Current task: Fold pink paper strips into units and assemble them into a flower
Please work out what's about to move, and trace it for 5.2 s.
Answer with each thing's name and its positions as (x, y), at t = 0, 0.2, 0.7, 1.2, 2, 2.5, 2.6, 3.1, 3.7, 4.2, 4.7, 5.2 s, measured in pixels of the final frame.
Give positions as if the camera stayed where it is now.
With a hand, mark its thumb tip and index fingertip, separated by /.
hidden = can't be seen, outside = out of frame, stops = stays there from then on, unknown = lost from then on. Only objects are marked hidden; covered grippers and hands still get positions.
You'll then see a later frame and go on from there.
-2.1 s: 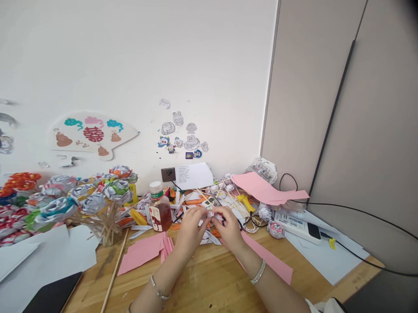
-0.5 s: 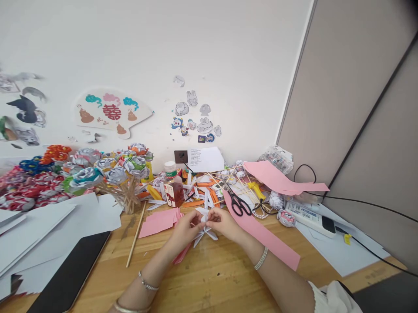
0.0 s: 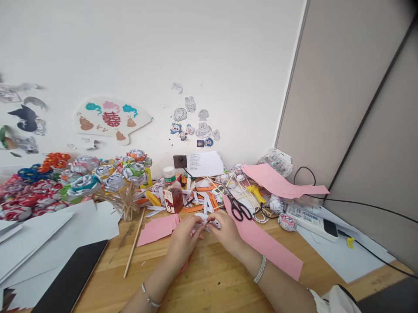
white and pink paper flower: (204, 224) (204, 225) (205, 236) (205, 237) (204, 240) (199, 244) (200, 242) (201, 233) (205, 229) (204, 230) (203, 231) (202, 237)
left hand: (203, 226)/(205, 224) (204, 227)/(206, 226) (205, 228)/(202, 232) (204, 233)/(203, 231) (201, 238)/(203, 238) (202, 228)/(203, 230) (203, 227)/(201, 231) (199, 219)/(196, 223) (207, 224)/(203, 224) (204, 222)/(203, 222) (206, 223)/(203, 220) (206, 227)/(202, 228)
right hand: (209, 225)/(206, 222) (208, 225)/(206, 223) (208, 230)/(208, 226) (207, 233)/(206, 227) (207, 237)/(207, 237) (204, 237)/(197, 236) (203, 237)/(197, 237) (206, 231)/(200, 222) (206, 224)/(205, 219) (206, 224)/(207, 219) (206, 225)/(206, 218) (205, 230)/(207, 223)

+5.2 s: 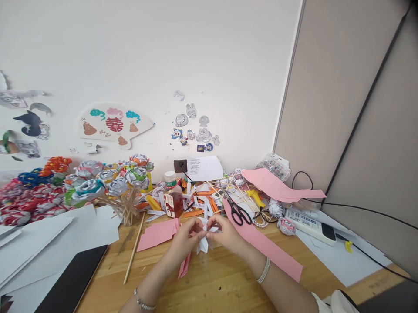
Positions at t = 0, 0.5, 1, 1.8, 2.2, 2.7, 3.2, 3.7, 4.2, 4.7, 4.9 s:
white and pink paper flower: (204, 241) (205, 248) (207, 248) (205, 247) (205, 248) (204, 249) (200, 248) (199, 245) (200, 241) (207, 237) (206, 237)
left hand: (208, 231)/(204, 232) (209, 236)/(202, 236) (209, 238)/(203, 238) (206, 239)/(205, 237) (205, 241)/(205, 241) (202, 241)/(202, 246) (205, 231)/(202, 238) (203, 229)/(199, 237) (202, 225)/(198, 233) (206, 230)/(206, 228) (207, 228)/(206, 227)
right hand: (206, 234)/(208, 228) (206, 240)/(209, 231) (207, 239)/(209, 233) (208, 240)/(209, 235) (208, 242)/(208, 239) (208, 241)/(204, 241) (205, 240)/(200, 244) (204, 243)/(196, 241) (205, 238)/(199, 231) (208, 229)/(208, 224) (208, 229)/(208, 225)

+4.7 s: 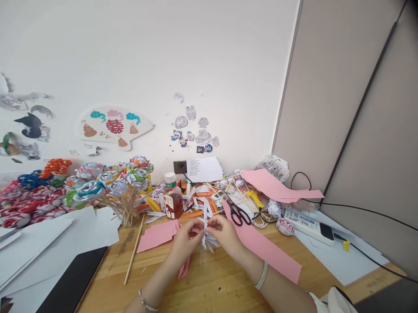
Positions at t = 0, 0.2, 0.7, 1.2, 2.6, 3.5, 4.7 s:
white and pink paper flower: (206, 237) (206, 237) (204, 236) (204, 237) (204, 248) (200, 250) (198, 242)
left hand: (205, 231)/(206, 229) (207, 229)/(206, 227) (206, 230)/(202, 230) (206, 230)/(205, 233) (200, 238)/(204, 238) (205, 230)/(204, 236) (201, 224)/(198, 229)
right hand: (208, 229)/(208, 225) (208, 229)/(208, 225) (207, 230)/(207, 226) (207, 230)/(208, 227) (208, 239)/(203, 238) (203, 241)/(197, 242) (210, 236)/(198, 236)

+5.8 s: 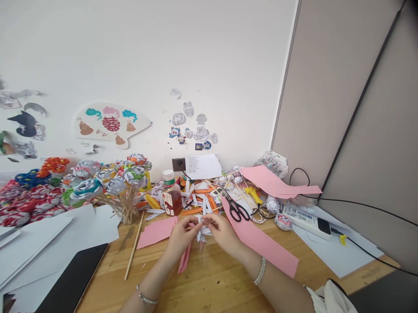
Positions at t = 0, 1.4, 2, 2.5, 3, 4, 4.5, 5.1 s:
white and pink paper flower: (202, 232) (203, 232) (202, 233) (203, 246) (202, 247) stops
left hand: (204, 223)/(202, 224) (203, 228)/(202, 227) (204, 229)/(201, 228) (206, 235)/(198, 239) (201, 237)/(199, 240) (202, 231)/(198, 234) (202, 235)/(200, 236) (200, 232)/(198, 235)
right hand: (209, 225)/(202, 218) (208, 226)/(206, 229) (207, 227)/(206, 228) (203, 240)/(208, 234) (204, 241)/(206, 235) (200, 243)/(198, 251) (198, 241)/(195, 244) (195, 253)/(195, 246)

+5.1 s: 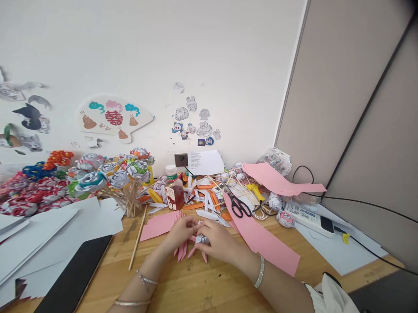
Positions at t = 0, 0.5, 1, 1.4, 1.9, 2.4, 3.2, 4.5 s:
white and pink paper flower: (201, 240) (202, 238) (202, 224) (204, 223) (206, 224) (206, 225) (206, 228) (206, 233)
left hand: (202, 227)/(200, 229) (204, 225)/(202, 228) (199, 212)/(198, 216) (200, 213)/(198, 215) (206, 220)/(203, 219) (205, 222)/(205, 221) (205, 222)/(204, 222) (206, 227)/(204, 228)
right hand: (197, 247)/(197, 240) (199, 240)/(198, 238) (211, 214)/(210, 213) (210, 219)/(209, 220) (208, 219)/(207, 219) (208, 220)/(206, 218) (209, 222)/(208, 220) (209, 227)/(208, 225)

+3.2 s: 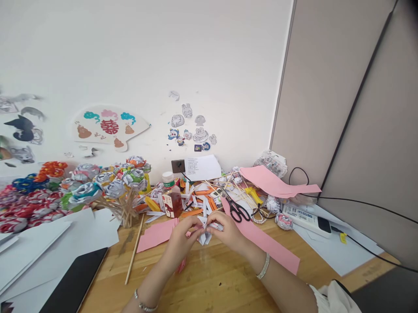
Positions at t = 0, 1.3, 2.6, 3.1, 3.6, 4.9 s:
white and pink paper flower: (205, 235) (205, 240) (205, 244) (206, 249) (206, 248) (201, 244)
left hand: (204, 228)/(203, 228) (205, 234)/(203, 235) (206, 235)/(203, 235) (209, 239)/(203, 240) (205, 238)/(205, 237) (206, 225)/(201, 233)
right hand: (208, 228)/(207, 227) (208, 234)/(207, 232) (206, 235)/(208, 229) (207, 241)/(209, 234) (210, 238)/(209, 238) (203, 228)/(206, 230)

